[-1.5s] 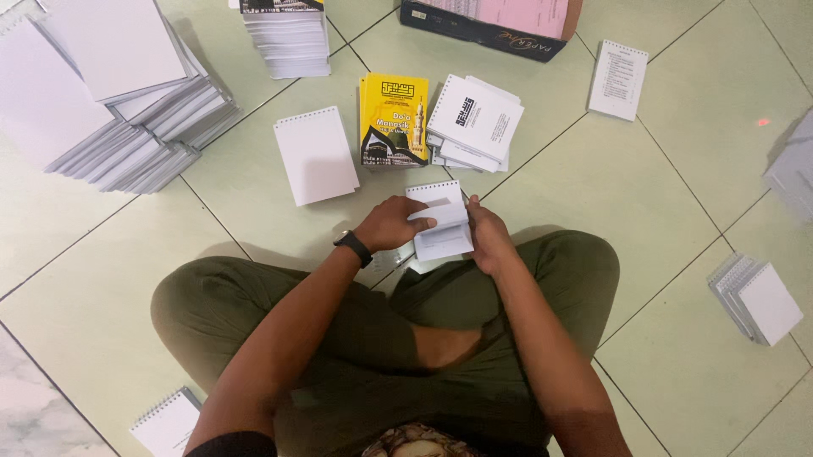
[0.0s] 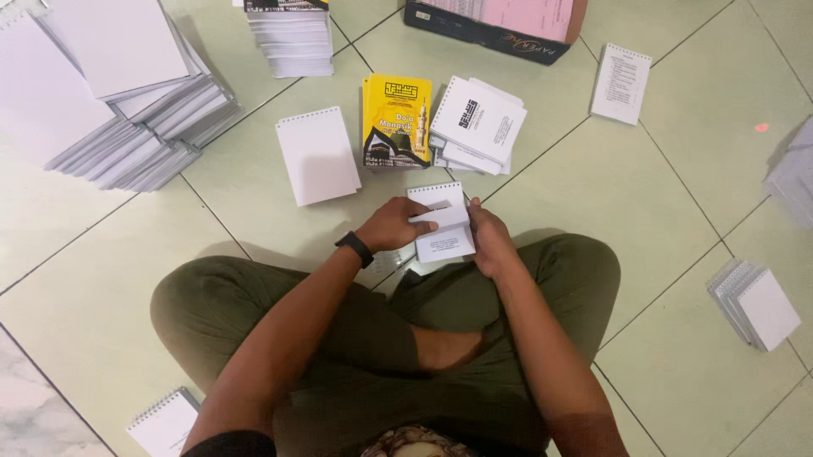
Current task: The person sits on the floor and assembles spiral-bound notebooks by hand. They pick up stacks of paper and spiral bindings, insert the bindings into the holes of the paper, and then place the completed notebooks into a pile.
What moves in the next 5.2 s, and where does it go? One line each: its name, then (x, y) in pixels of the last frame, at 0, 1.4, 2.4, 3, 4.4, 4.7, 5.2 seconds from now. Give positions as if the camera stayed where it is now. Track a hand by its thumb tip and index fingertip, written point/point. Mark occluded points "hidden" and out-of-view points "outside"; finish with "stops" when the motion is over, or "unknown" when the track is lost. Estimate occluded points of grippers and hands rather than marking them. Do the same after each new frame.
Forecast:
stack of white punched pages: (442, 235) (381, 158) (435, 194) (430, 202) (285, 136) (271, 140) (211, 126)
stack of white punched pages: (436, 197) (487, 109) (481, 117) stops
yellow front cover: (396, 122) (396, 122) (396, 122) (396, 122) (386, 100) (280, 131) (230, 118)
left hand: (437, 223)/(436, 220) (360, 164)/(356, 146) (413, 205)/(405, 186) (405, 209)/(408, 196) (271, 131)/(268, 129) (248, 129)/(239, 119) (194, 121)/(170, 106)
right hand: (474, 198)/(457, 209) (510, 132)/(518, 111) (448, 206)/(450, 186) (445, 214)/(445, 205) (417, 142)/(415, 137) (332, 149)/(339, 146) (310, 201)/(304, 196)

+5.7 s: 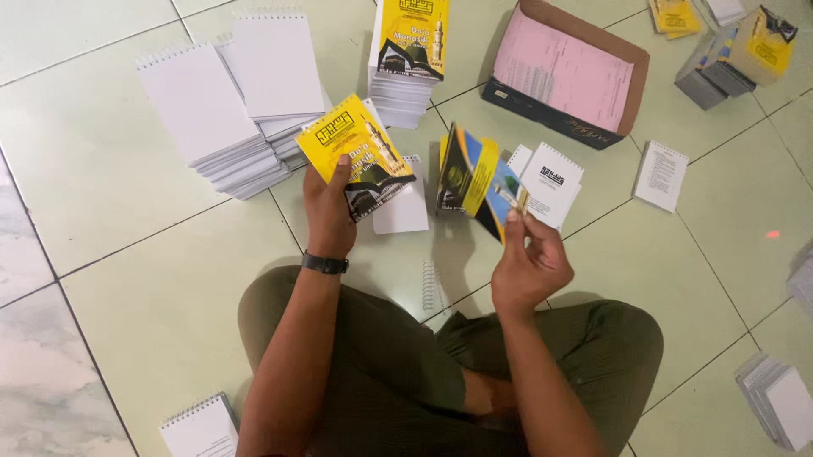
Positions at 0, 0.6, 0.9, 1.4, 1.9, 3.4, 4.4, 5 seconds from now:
stack of white punched pages: (362, 160) (439, 202) (488, 225) (491, 244) (492, 243) (482, 214) (488, 235) (488, 241)
yellow front cover: (356, 156) (424, 153) (488, 215) hidden hidden hidden hidden hidden
back cover, white inside and blue-yellow outside: (489, 185) (438, 208) (486, 236) hidden hidden hidden hidden hidden
white wire spiral binding: hidden hidden hidden hidden hidden hidden (596, 230) (514, 196)
left hand: (344, 150)/(344, 148) (430, 191)/(417, 165) (471, 231)/(452, 193) (474, 249)/(469, 226) (473, 245)/(470, 238) (471, 225)/(460, 207) (483, 236)/(483, 222) (486, 239)/(487, 227)
right hand: (511, 217)/(522, 217) (454, 228)/(501, 187) (496, 248)/(503, 231) (499, 264)/(497, 254) (498, 265)/(497, 258) (467, 274)/(486, 251) (585, 227)/(633, 207) (504, 201)/(511, 182)

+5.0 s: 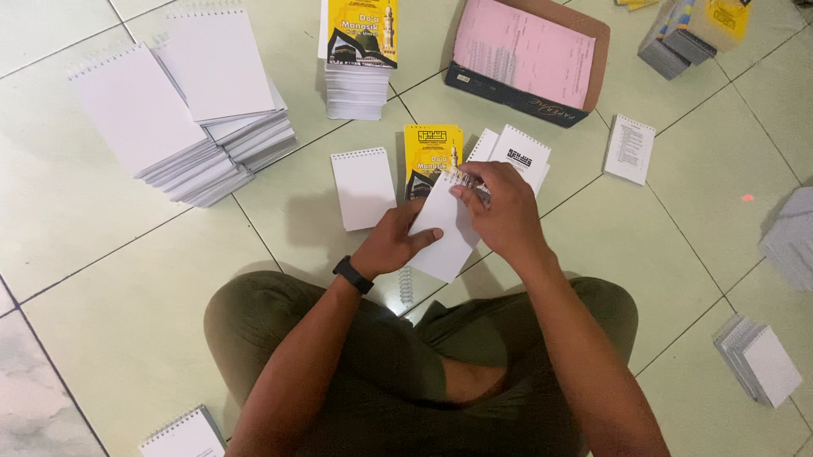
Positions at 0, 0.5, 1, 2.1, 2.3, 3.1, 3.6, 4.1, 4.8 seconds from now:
stack of white punched pages: (446, 228) (457, 238) (454, 243) (449, 239) (448, 239) (449, 247) (451, 249) (453, 254) (454, 264)
white wire spiral binding: (467, 180) (478, 193) (481, 193) (481, 198) (484, 199) (475, 200) (475, 196) (487, 205) (488, 221)
left hand: (444, 226)/(444, 214) (447, 239)/(455, 218) (449, 245)/(457, 227) (446, 236)/(448, 216) (445, 238)/(446, 220) (446, 244)/(447, 225) (446, 246)/(450, 224) (452, 252)/(456, 224) (457, 249)/(459, 240)
right hand: (458, 187)/(464, 166) (465, 209)/(470, 188) (466, 212)/(478, 208) (485, 211)/(499, 217) (481, 214)/(500, 217) (466, 208)/(477, 197) (468, 198)/(470, 196) (476, 206)/(477, 207) (467, 222)/(481, 218)

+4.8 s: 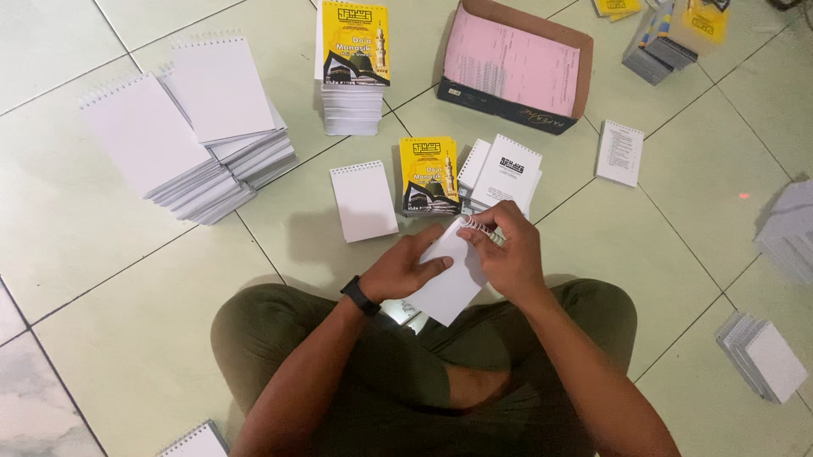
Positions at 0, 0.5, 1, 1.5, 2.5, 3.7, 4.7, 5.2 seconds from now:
stack of white punched pages: (451, 269) (454, 266) (452, 267) (455, 269) (452, 267) (448, 271) (465, 244) (440, 233)
white wire spiral binding: (481, 227) (486, 229) (484, 231) (488, 231) (482, 227) (480, 231) (475, 259) (476, 277)
left hand: (453, 255)/(455, 246) (454, 250)/(453, 246) (454, 251)/(454, 245) (449, 253)/(452, 247) (450, 246)/(453, 237) (444, 250)/(446, 241) (438, 243)/(449, 234) (432, 253)/(442, 249)
right hand: (461, 228)/(474, 225) (464, 232)/(477, 221) (463, 231)/(464, 221) (474, 232)/(480, 232) (476, 240)/(495, 229) (489, 253)/(505, 250) (490, 255)/(496, 224) (498, 261)/(514, 237)

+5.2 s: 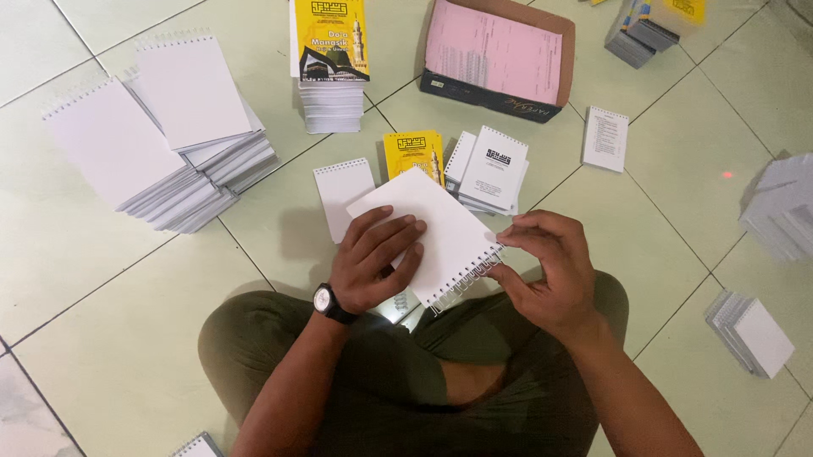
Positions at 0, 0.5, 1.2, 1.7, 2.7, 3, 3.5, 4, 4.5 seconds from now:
stack of white punched pages: (427, 235) (422, 235) (456, 256) (450, 261) (438, 268) (431, 269) (427, 271) (414, 262) (342, 187)
white wire spiral binding: (466, 278) (455, 282) (471, 240) (474, 239) (467, 235) (464, 236) (459, 237) (440, 220) (329, 137)
left hand: (420, 255)/(429, 251) (422, 249)/(430, 246) (436, 257)/(446, 247) (437, 259)/(445, 246) (432, 255)/(433, 246) (427, 255)/(429, 243) (424, 253)/(428, 240) (417, 248)/(425, 217) (316, 179)/(308, 164)
right hand: (488, 261)/(503, 236) (468, 267)/(467, 251) (472, 251)/(479, 233) (458, 249)/(471, 233) (460, 260)/(473, 245) (460, 250)/(468, 238) (455, 263)/(471, 251) (425, 220)/(433, 216) (364, 213)/(370, 187)

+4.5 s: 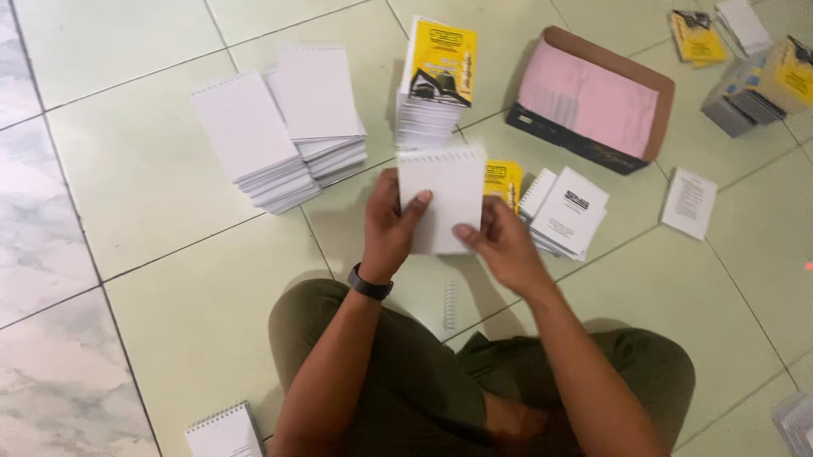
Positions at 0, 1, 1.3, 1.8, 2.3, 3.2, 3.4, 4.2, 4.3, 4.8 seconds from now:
stack of white punched pages: (441, 199) (314, 85) stops
stack of white punched pages: (570, 209) (570, 209) (570, 209) (573, 205) (576, 207) (528, 265) (525, 268) (437, 188) (426, 185) (432, 196)
left hand: (423, 188)/(417, 173) (295, 156)/(295, 149) (423, 200)/(428, 188) (415, 181)/(414, 173) (414, 183)/(414, 174) (502, 275)/(504, 257) (498, 278)/(501, 263) (429, 191)/(417, 178) (419, 188)/(410, 177) (427, 195)/(418, 181)
right hand: (455, 228)/(463, 205) (413, 171)/(417, 163) (564, 220)/(598, 222) (559, 216)/(598, 223) (567, 216)/(593, 209) (521, 282)/(529, 266) (526, 286)/(527, 274) (497, 221)/(521, 218) (500, 222)/(525, 215) (497, 209)/(504, 206)

